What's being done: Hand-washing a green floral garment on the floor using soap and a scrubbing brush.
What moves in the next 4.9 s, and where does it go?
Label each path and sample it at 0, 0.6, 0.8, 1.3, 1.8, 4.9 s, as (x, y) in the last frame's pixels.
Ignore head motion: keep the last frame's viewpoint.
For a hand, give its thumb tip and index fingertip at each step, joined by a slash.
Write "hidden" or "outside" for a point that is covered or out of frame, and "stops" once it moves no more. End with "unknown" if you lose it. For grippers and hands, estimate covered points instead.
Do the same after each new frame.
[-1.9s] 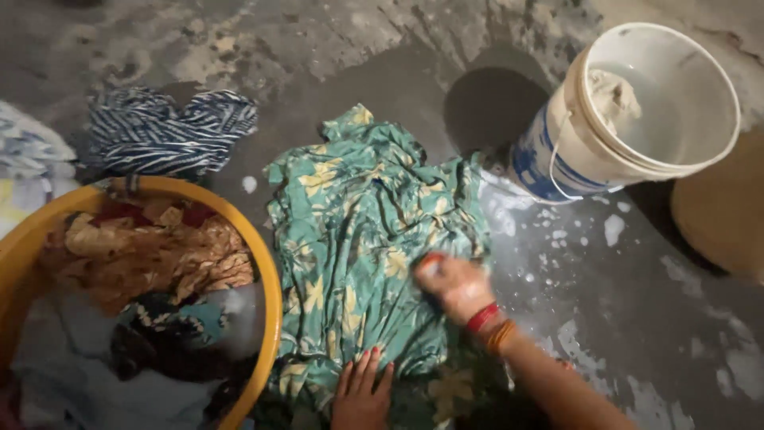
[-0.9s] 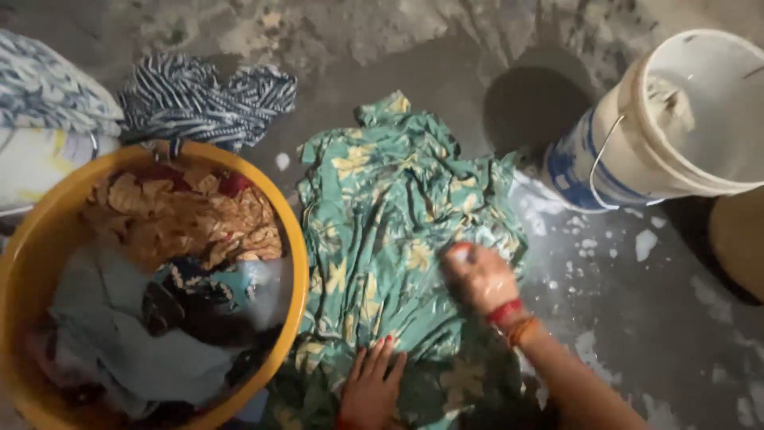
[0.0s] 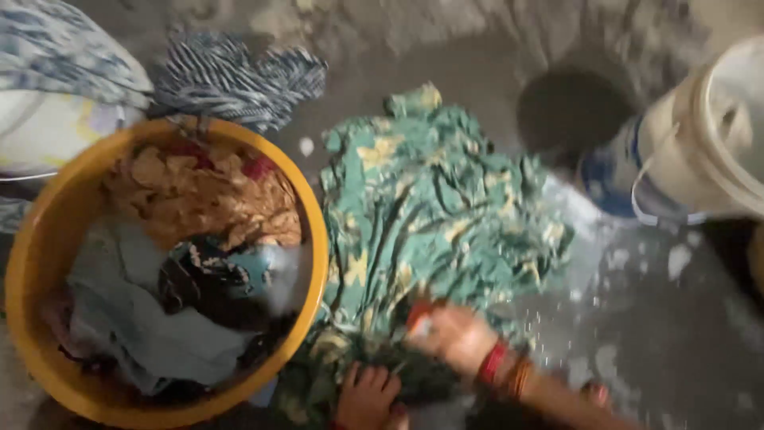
green floral garment: (430, 253) (413, 255) (413, 263) (428, 257) (428, 252) (418, 261)
orange and white scrubbing brush: (423, 321) (475, 233) (483, 268) (413, 316) (410, 315) (457, 223)
left hand: (401, 403)/(391, 386) (395, 414)/(392, 389) (396, 384)/(403, 366) (387, 391)/(380, 380) (382, 393)/(376, 388) unknown
right hand: (435, 322)/(421, 312) (475, 245)/(461, 231) (478, 278)/(476, 260) (403, 333)/(412, 333) (404, 330)/(412, 315) (445, 230)/(445, 212)

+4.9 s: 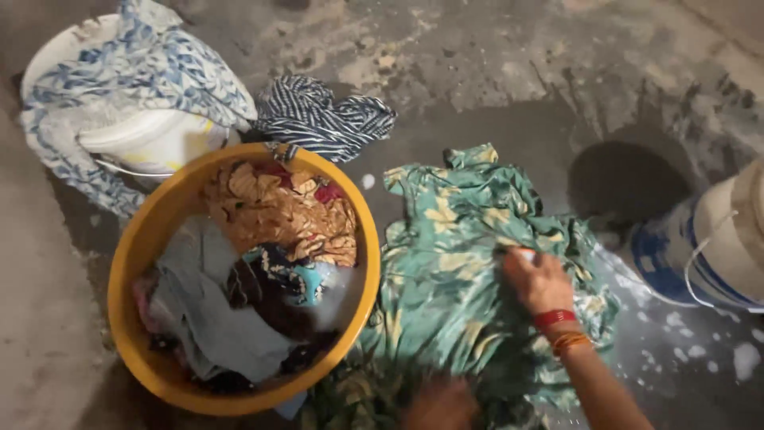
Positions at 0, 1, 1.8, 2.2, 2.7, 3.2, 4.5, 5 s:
green floral garment: (477, 293) (485, 306) (478, 315) (482, 318) (491, 311) (486, 313) (497, 310) (507, 321)
orange and white scrubbing brush: (522, 260) (440, 313) (411, 314) (438, 257) (447, 262) (478, 242) (557, 331) (519, 250)
right hand: (509, 266)/(510, 249) (444, 335)/(442, 327) (421, 321)/(409, 309) (434, 289)/(426, 267) (441, 286)/(432, 261) (468, 262)/(455, 245) (540, 335)/(548, 318) (513, 279)/(496, 258)

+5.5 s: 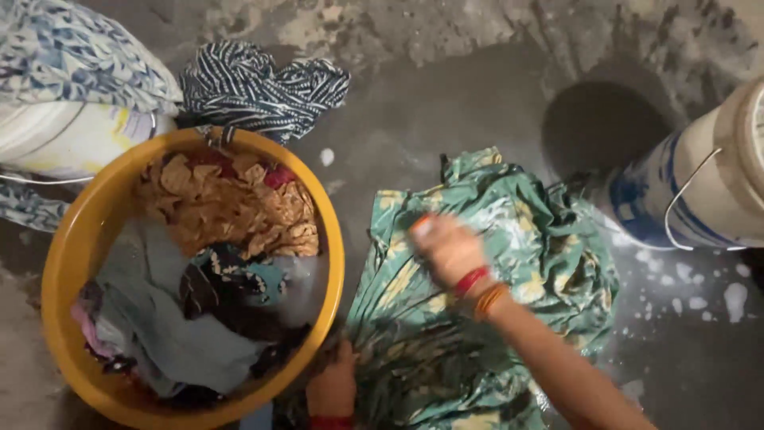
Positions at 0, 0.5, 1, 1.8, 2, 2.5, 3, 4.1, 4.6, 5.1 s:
green floral garment: (483, 293) (484, 299) (482, 300) (473, 302) (471, 304) (463, 303) (476, 299) (477, 313) (470, 322) (475, 310)
orange and white scrubbing brush: (425, 231) (390, 267) (394, 299) (515, 234) (515, 240) (524, 222) (552, 285) (394, 304) (484, 244) (442, 239)
left hand: (352, 357)/(345, 342) (348, 368)/(338, 353) (365, 335)/(360, 324) (361, 343)/(350, 336) (361, 345)/(350, 341) (348, 344)/(344, 333) (452, 248)/(440, 224) (403, 347)/(375, 301) (406, 352)/(361, 304) (400, 347)/(351, 299)
right hand: (429, 254)/(416, 242) (393, 285)/(390, 272) (407, 311)/(389, 302) (509, 256)/(495, 235) (507, 250)/(506, 243) (514, 231)/(506, 216) (538, 297)/(556, 269) (395, 315)/(375, 290) (472, 253)/(459, 231) (442, 248)/(429, 228)

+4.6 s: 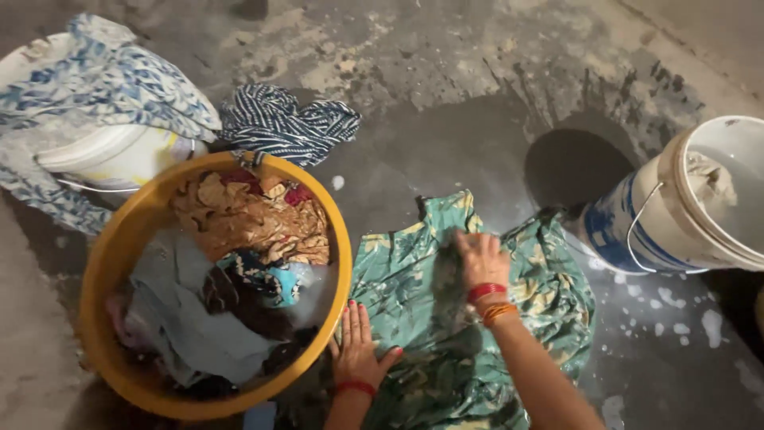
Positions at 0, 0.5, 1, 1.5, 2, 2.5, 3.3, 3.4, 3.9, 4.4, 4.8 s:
green floral garment: (463, 322) (468, 310) (453, 312) (453, 312) (462, 310) (469, 308) (461, 310) stops
orange and white scrubbing brush: (476, 247) (437, 241) (520, 277) (526, 297) (526, 297) (526, 297) (526, 297) (526, 297) (526, 297) (526, 297) (511, 284)
blue soap bar: (259, 417) (259, 417) (300, 413) (337, 409) (377, 292) (382, 288) (457, 245) (457, 245) (435, 251) (247, 257) (247, 257)
left hand: (401, 353)/(359, 304) (395, 346)/(350, 299) (291, 397)/(260, 372) (339, 406)/(321, 387) (382, 345)/(353, 302) (388, 352)/(357, 305) stops
right hand: (466, 258)/(454, 237) (437, 252)/(426, 233) (502, 273)/(509, 251) (383, 364)/(377, 341) (381, 325)/(366, 290) (394, 304)/(379, 283) (435, 261)/(444, 232) (441, 258)/(457, 234) (419, 281)/(408, 251) (394, 243)/(402, 208) (492, 272)/(496, 246)

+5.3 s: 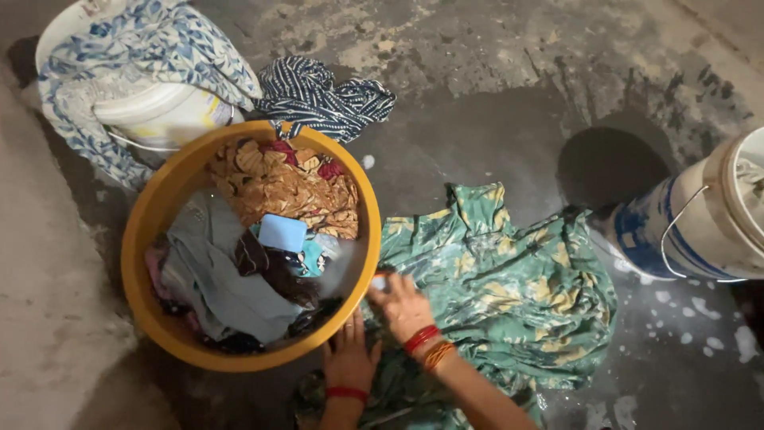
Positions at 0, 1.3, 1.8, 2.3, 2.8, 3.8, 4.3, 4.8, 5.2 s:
green floral garment: (483, 308) (479, 308) (480, 313) (479, 309) (480, 313) (481, 311) (476, 313) (468, 312) (477, 312)
orange and white scrubbing brush: (383, 284) (390, 289) (441, 268) (507, 241) (454, 255) (476, 258) (481, 254) (501, 278) (507, 268)
left hand: (382, 341)/(356, 307) (391, 350)/(373, 312) (393, 352)/(376, 310) (395, 347)/(377, 304) (394, 351)/(377, 307) (396, 349)/(378, 306) (385, 336)/(377, 306) (423, 279)/(417, 268) (411, 278)/(412, 278)
right hand: (393, 305)/(371, 285) (398, 305)/(383, 287) (447, 282)/(434, 260) (496, 252)/(480, 232) (450, 277)/(437, 249) (468, 271)/(460, 253) (472, 267)/(463, 248) (487, 293)/(499, 264) (484, 281)/(498, 252)

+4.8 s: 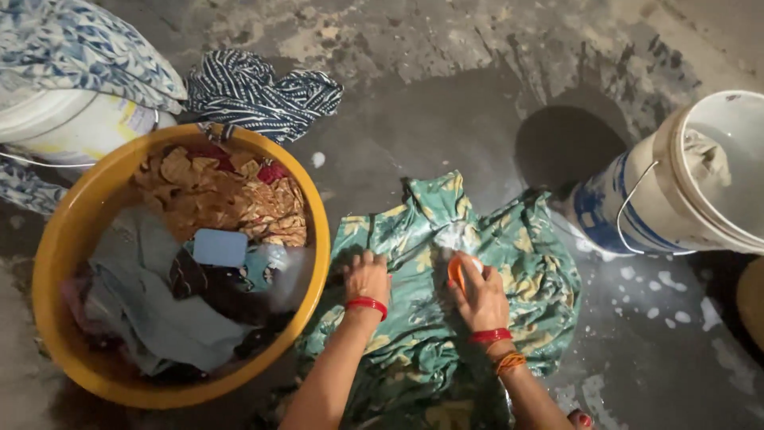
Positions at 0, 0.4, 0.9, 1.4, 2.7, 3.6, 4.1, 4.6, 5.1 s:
orange and white scrubbing brush: (463, 274) (465, 264) (394, 296) (470, 244) (418, 248) (418, 250) (385, 286) (382, 307) (444, 265)
left hand: (387, 275)/(381, 263) (371, 278)/(374, 278) (381, 319)/(370, 289) (373, 335)/(349, 293) stops
right hand: (452, 286)/(463, 255) (448, 275)/(460, 244) (388, 320)/(380, 288) (453, 274)/(450, 239) (422, 263)/(409, 244) (420, 267)/(410, 251) (403, 306)/(384, 288) (395, 310)/(381, 292) (435, 294)/(440, 257)

